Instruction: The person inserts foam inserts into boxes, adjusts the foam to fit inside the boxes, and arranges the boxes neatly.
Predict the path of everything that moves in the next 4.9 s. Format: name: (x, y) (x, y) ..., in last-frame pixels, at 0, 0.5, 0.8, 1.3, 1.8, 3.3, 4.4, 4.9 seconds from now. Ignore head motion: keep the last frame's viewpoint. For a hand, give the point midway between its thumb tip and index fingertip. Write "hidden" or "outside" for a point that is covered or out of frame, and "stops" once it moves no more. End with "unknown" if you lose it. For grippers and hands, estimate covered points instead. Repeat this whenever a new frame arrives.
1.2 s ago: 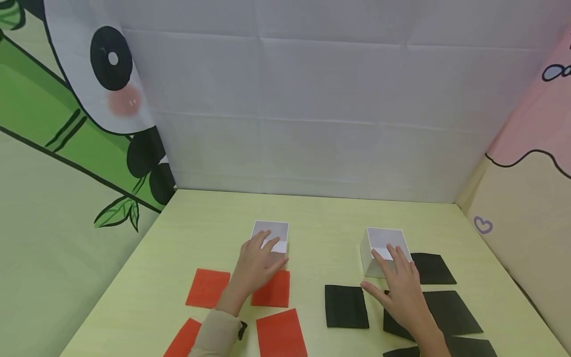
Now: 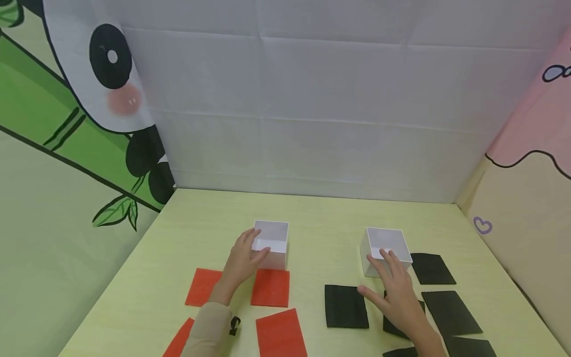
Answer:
black foam square: (346, 306) (346, 306) (346, 306) (346, 306) (346, 306) (344, 305) (345, 293) (345, 280)
right hand: (353, 271) (350, 273) (350, 274) (344, 278) (339, 292) (336, 309) (346, 288) (347, 275)

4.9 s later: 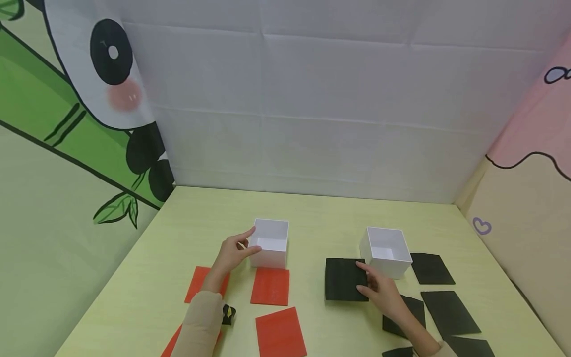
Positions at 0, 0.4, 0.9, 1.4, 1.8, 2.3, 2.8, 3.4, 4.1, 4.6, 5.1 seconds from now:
black foam square: (345, 280) (340, 271) (332, 256) (318, 244) (303, 233) (285, 228) (278, 226) (272, 228) (273, 230) stops
right hand: (348, 274) (344, 267) (338, 254) (326, 241) (309, 231) (292, 225) (284, 221) (278, 223) (271, 233) (270, 236) (264, 233)

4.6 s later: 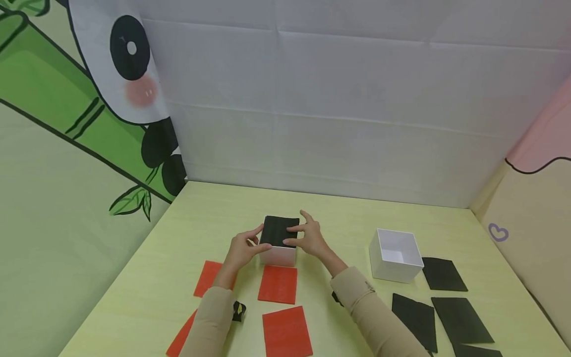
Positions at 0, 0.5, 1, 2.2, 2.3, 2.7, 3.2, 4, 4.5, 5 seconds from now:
right hand: (278, 236) (273, 232) (263, 244) (257, 248) (257, 248) (260, 243) (270, 240) (291, 244) (300, 252) (315, 260)

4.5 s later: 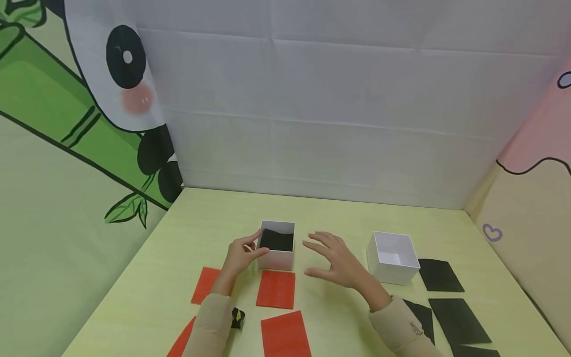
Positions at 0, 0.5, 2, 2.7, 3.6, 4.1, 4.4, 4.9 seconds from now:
black foam square: (420, 318) (420, 318) (420, 318) (409, 322) stops
right hand: (296, 256) (311, 263) (357, 300) (382, 312) (403, 327) (401, 326) (400, 324) (402, 321)

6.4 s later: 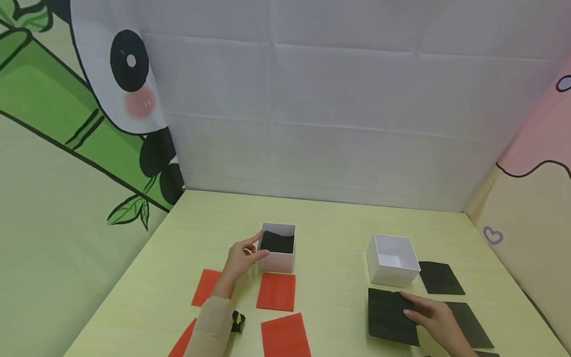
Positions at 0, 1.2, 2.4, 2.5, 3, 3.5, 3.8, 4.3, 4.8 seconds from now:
black foam square: (393, 316) (353, 287) (316, 253) (313, 250) (294, 240) (283, 236) (280, 235) (277, 238) (274, 241)
right hand: (392, 300) (357, 274) (323, 243) (319, 240) (301, 230) (289, 226) (285, 225) (280, 228) (272, 234)

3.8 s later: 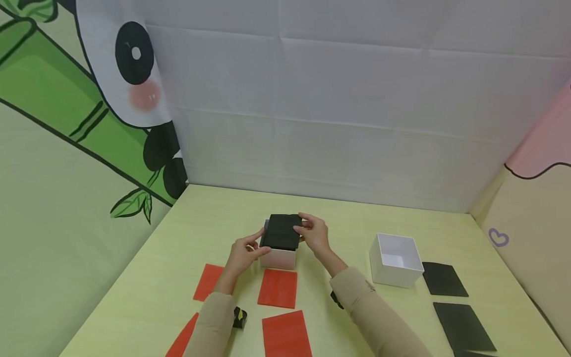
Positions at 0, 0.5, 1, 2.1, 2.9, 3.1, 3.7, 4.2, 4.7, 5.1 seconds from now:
black foam square: (283, 231) (280, 234) (277, 237) (277, 237) (277, 237) (276, 237) (273, 238) (272, 240) (280, 239) (280, 239)
right hand: (288, 220) (283, 223) (276, 229) (269, 249) (263, 255) (263, 256) (260, 253) (262, 255) (281, 256) (297, 261)

